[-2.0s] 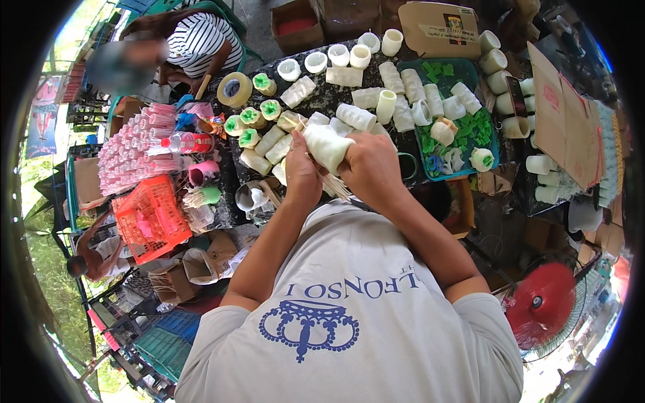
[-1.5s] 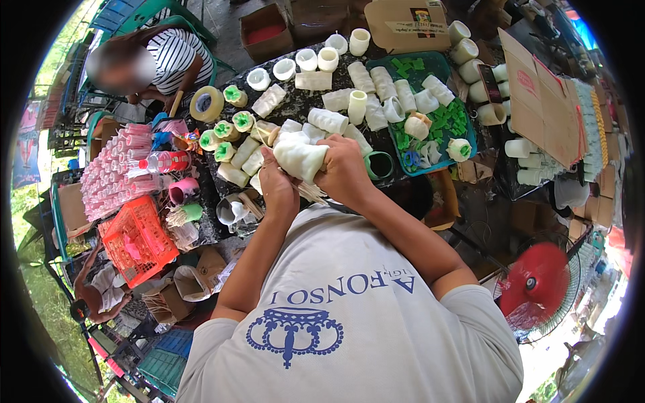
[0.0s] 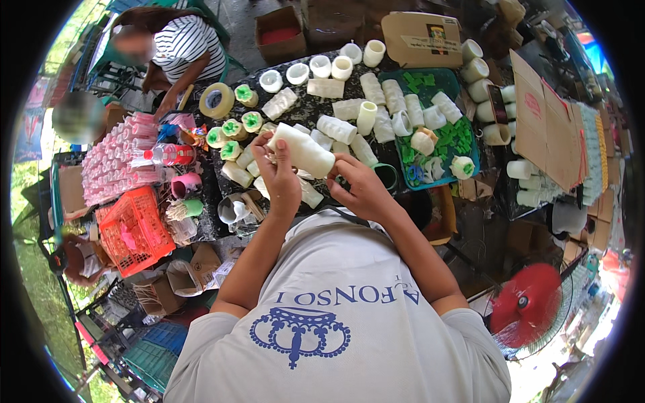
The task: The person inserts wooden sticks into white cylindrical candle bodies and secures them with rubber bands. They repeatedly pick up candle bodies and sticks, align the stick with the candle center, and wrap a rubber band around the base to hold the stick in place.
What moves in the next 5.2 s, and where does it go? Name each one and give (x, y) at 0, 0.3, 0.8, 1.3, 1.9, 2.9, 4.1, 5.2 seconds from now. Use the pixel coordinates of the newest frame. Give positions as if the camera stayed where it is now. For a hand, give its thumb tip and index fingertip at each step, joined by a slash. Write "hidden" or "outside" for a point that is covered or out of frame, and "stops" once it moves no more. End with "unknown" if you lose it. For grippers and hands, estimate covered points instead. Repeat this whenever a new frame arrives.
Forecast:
white cylindrical candle mold: (301, 151) (312, 151) (419, 143) (445, 143) stops
white cylindrical candle mold: (367, 117) (367, 117) (367, 117) (370, 115) (452, 138) (455, 143) stops
white cylindrical candle mold: (364, 151) (364, 151) (364, 151) (364, 151) (364, 151) (328, 128) (324, 170) (330, 197)
bundle of thin wooden sticks: hidden (321, 186) (313, 198) (293, 208) (308, 193) (299, 213) hidden hidden
left hand: (276, 141)/(271, 134) (299, 129)/(299, 129) (345, 145)/(335, 138) (286, 157)/(291, 162) (288, 160)/(290, 154) (297, 169)/(306, 168) (325, 153)/(332, 139) (339, 181)/(338, 187)
right hand: (330, 184)/(332, 178) (357, 160)/(357, 157) (419, 146)/(431, 148) (369, 122)/(372, 107) (456, 147)/(446, 147) (342, 121)/(335, 122) (340, 181)/(347, 166) (344, 180)/(346, 171)

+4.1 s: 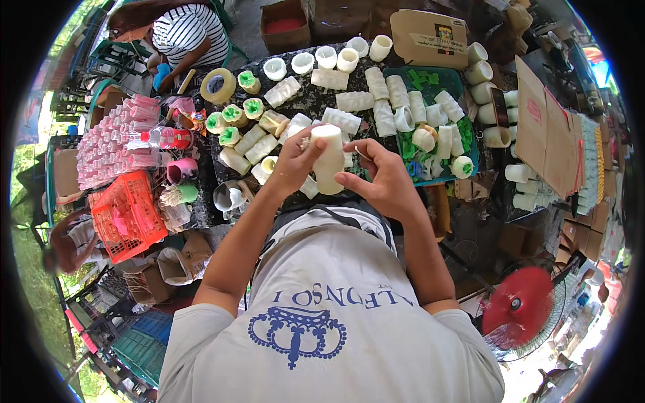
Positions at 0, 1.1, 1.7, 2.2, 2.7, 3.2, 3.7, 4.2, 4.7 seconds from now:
white cylindrical candle mold: (326, 158) (331, 186) (334, 171) (333, 177) (334, 186) (338, 184) (336, 169) (332, 171) (335, 161)
bundle of thin wooden sticks: hidden hidden hidden hidden (269, 164) (269, 161) (269, 153) (264, 153) (261, 148)
thin wick stick: (355, 151) hidden (350, 168) hidden hidden hidden hidden hidden hidden
left hand: (329, 140)/(336, 128) (342, 170)/(340, 177) (343, 187)/(340, 156) (319, 187)/(347, 160) (329, 195)/(351, 160) (341, 202)/(362, 152) (346, 184)/(348, 135) (341, 178)/(330, 153) (345, 174)/(340, 147)
right hand: (344, 170)/(351, 155) (348, 168)/(351, 159) (361, 175)/(366, 171) (358, 184)/(364, 183) (354, 188)/(357, 182) (358, 190)/(365, 189) (353, 171)/(357, 172) (357, 174)/(363, 170) (350, 161)/(355, 162)

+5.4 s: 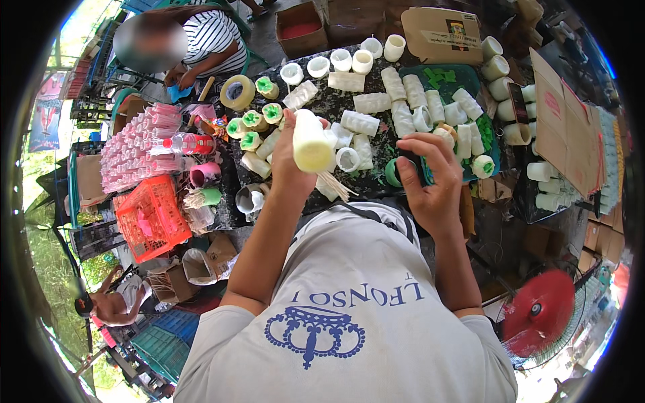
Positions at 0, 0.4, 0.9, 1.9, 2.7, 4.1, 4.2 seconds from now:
white cylindrical candle mold: (310, 141) (314, 140) (326, 150) (337, 152) (328, 140) (352, 140) (358, 139)
bundle of thin wooden sticks: (333, 184) (337, 191) (342, 198) (341, 197) (344, 181) (349, 185) (351, 186)
left hand: (286, 112)/(306, 117) (290, 116)/(324, 116) (305, 138)/(325, 140) (309, 139)/(328, 135) (300, 126)/(308, 122) (313, 121)/(324, 124) (318, 122)/(328, 123)
right hand: (401, 160)/(404, 145) (331, 157)/(330, 146) (334, 158)/(334, 149) (336, 161)/(343, 153) (363, 163)/(364, 158) (357, 160)/(369, 128) (356, 157)/(369, 127)

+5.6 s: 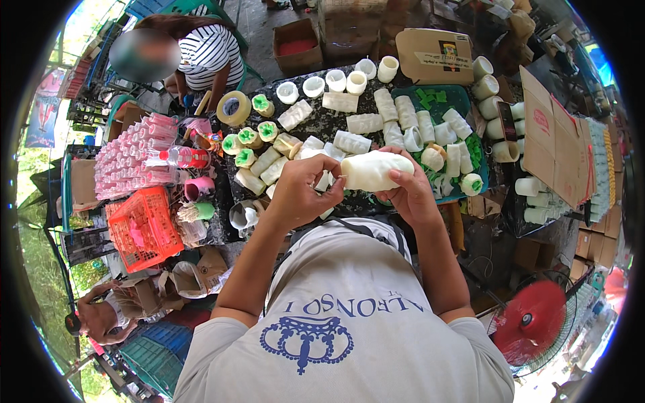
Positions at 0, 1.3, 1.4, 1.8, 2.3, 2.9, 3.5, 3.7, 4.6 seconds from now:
white cylindrical candle mold: (376, 171) (347, 169) (347, 169) (366, 171) (470, 150) (478, 159) stops
white cylindrical candle mold: hidden hidden hidden hidden (354, 169) (354, 169) (354, 169) (354, 169) (358, 157)
bundle of thin wooden sticks: hidden (327, 209) (327, 209) (326, 211) (303, 192) (329, 187) (303, 184) (289, 195) (292, 215)
left hand: (338, 179)/(336, 171) (319, 160)/(321, 155) (319, 160)/(321, 155) (320, 155)/(334, 155) (303, 157)/(312, 133) (323, 158)/(323, 134) (280, 165)/(271, 153) (262, 177)/(260, 167) (293, 172)/(290, 168)
right hand: (390, 169)/(381, 151) (341, 186)/(362, 152) (341, 187)/(362, 154) (357, 187)/(372, 158) (469, 157)/(478, 157) (364, 158)/(365, 154) (346, 180)/(348, 178) (380, 169)/(376, 172) (358, 159)/(368, 156)

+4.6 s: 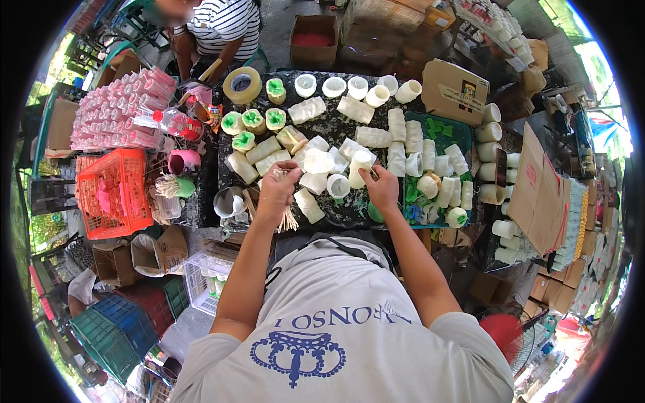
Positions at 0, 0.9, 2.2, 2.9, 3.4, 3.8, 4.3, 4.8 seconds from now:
white cylindrical candle mold: (360, 168) (347, 182) (352, 190) (355, 198) (349, 214) (342, 201) (345, 216) (348, 199)
bundle of thin wooden sticks: (287, 215) hidden (294, 185) (296, 186) hidden hidden hidden hidden
thin wick stick: hidden (390, 177) hidden hidden (369, 203) (381, 194) (394, 194) (391, 201)
left hand: (299, 170)/(295, 165) (347, 190)/(352, 166) (348, 201)/(358, 178) (357, 210)/(368, 184) (367, 198)/(352, 204) (351, 188)/(345, 191) (356, 205)/(351, 204) (364, 208)/(354, 176)
right hand: (360, 171)/(368, 170) (387, 186)/(386, 190) (378, 204)/(383, 202) (376, 206)/(379, 204) (380, 210)/(378, 204) (407, 204)/(409, 203) (430, 184)/(425, 180) (422, 213)/(420, 214)

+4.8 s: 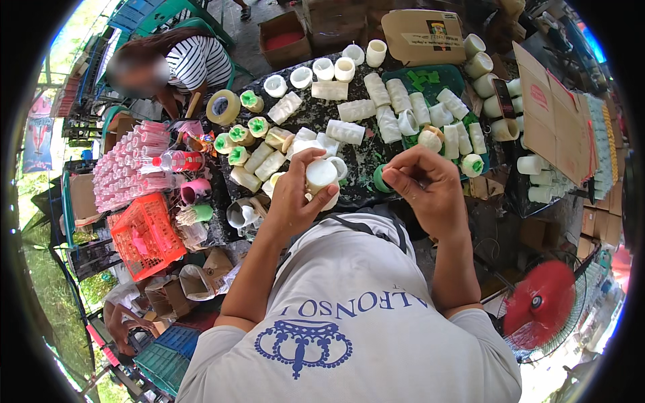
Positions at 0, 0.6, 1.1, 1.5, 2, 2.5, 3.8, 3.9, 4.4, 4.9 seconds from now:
white cylindrical candle mold: (321, 179) (331, 188) (334, 184) (340, 189) (336, 185) (333, 183) (321, 175) (310, 157) (296, 152) (289, 159)
bundle of thin wooden sticks: hidden hidden (268, 186) (268, 189) (265, 191) (268, 190) (304, 197) (306, 198) (323, 189) hidden
thin wick stick: (363, 168) (353, 181) hidden hidden hidden hidden hidden hidden (283, 126) hidden
left hand: (338, 183)/(321, 155) (332, 189)/(337, 170) (333, 196)/(343, 166) (341, 206)/(344, 165) (340, 200)/(342, 163) (335, 199)/(337, 163) (313, 162)/(297, 151) (277, 135)/(289, 132) (273, 136)/(297, 130) (261, 151)/(287, 138)
right hand: (388, 171)/(391, 173) (360, 188)/(365, 188) (356, 192)/(362, 193) (349, 194)/(354, 196) (351, 191)/(355, 187) (350, 188)/(354, 187) (364, 140)/(373, 122) (373, 142)/(379, 133) (310, 166)/(306, 158) (299, 166)/(304, 167)

